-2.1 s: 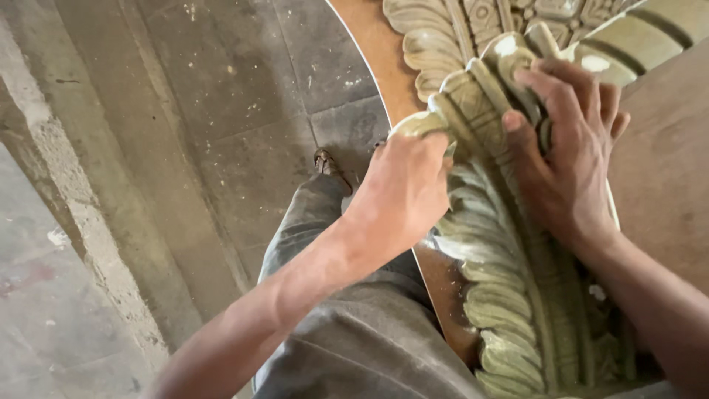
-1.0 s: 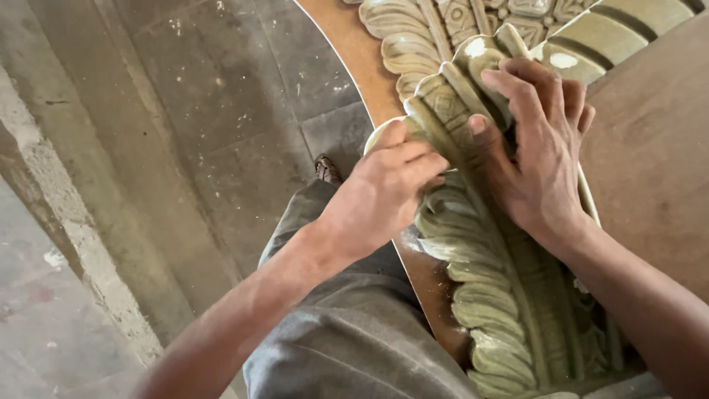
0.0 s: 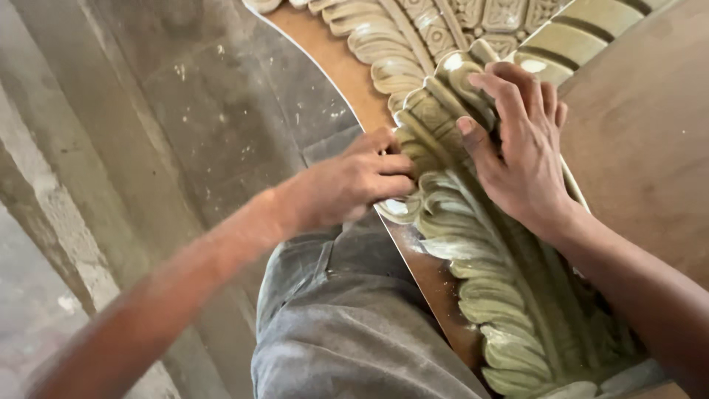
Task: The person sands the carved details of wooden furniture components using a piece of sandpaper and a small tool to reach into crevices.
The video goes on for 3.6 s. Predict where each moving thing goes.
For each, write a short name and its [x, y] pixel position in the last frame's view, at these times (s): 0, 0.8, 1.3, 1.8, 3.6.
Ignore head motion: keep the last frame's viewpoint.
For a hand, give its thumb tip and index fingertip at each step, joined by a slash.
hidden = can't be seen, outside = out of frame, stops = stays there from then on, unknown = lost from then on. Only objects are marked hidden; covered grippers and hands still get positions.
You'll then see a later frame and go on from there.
left hand: [389, 191]/[418, 191] [405, 170]/[417, 181] [435, 190]/[440, 197] [433, 181]/[442, 196] [419, 160]/[424, 190]
right hand: [467, 119]/[477, 77] [540, 127]/[567, 89] [587, 239]/[641, 245] [562, 243]/[608, 258] [505, 283]/[496, 282]

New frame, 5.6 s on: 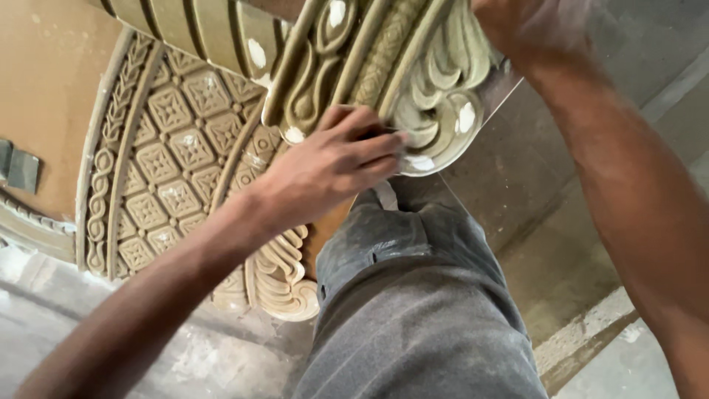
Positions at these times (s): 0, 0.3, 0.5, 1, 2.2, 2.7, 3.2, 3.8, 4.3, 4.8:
small folded gray sandpaper piece: [397, 137] [433, 120] [415, 130] [445, 107] hidden [431, 101] [414, 112] [415, 137] [407, 138] [399, 138]
left hand: [377, 179]/[407, 163] [414, 169]/[443, 152] [402, 174]/[416, 149] [439, 121]/[439, 103] [443, 118]/[439, 90] [434, 129]/[428, 108] [404, 129]/[413, 113] [407, 140]/[406, 119] [418, 136]/[416, 129] [395, 133]/[394, 130]

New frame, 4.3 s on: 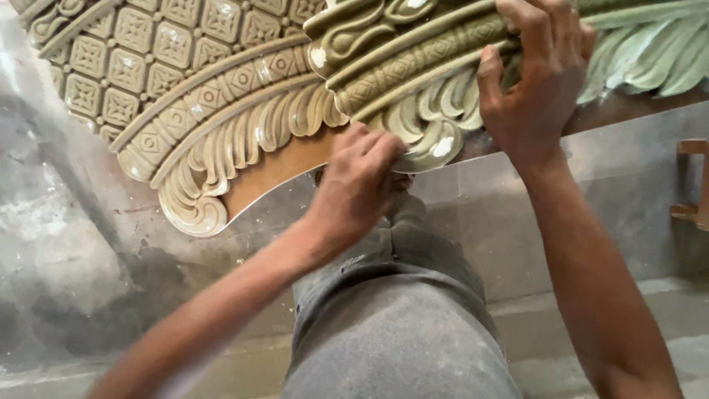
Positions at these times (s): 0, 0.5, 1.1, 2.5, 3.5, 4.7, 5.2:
small folded gray sandpaper piece: [391, 161] [385, 155] hidden hidden hidden [370, 152] [403, 206]
left hand: [401, 165]/[405, 156] [384, 150]/[386, 146] [373, 119]/[399, 115] [380, 149]/[391, 116] [361, 149]/[379, 140] [360, 164]/[363, 154] [397, 215]/[398, 207]
right hand: [495, 59]/[503, 17] [506, 56]/[511, 14] [499, 57]/[504, 17] [489, 58]/[486, 24] [485, 62]/[483, 22] [499, 61]/[488, 33] [490, 73]/[485, 46]

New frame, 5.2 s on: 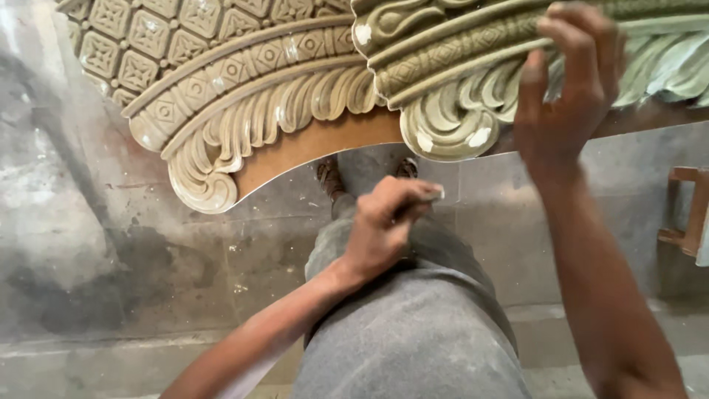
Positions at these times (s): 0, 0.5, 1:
small folded gray sandpaper piece: [433, 194] [515, 167] [512, 155]
left hand: [426, 203]/[428, 195] [419, 130]/[448, 118] [434, 20]/[443, 10]
right hand: [532, 66]/[532, 38] [501, 172]/[517, 147] [519, 168]/[518, 161]

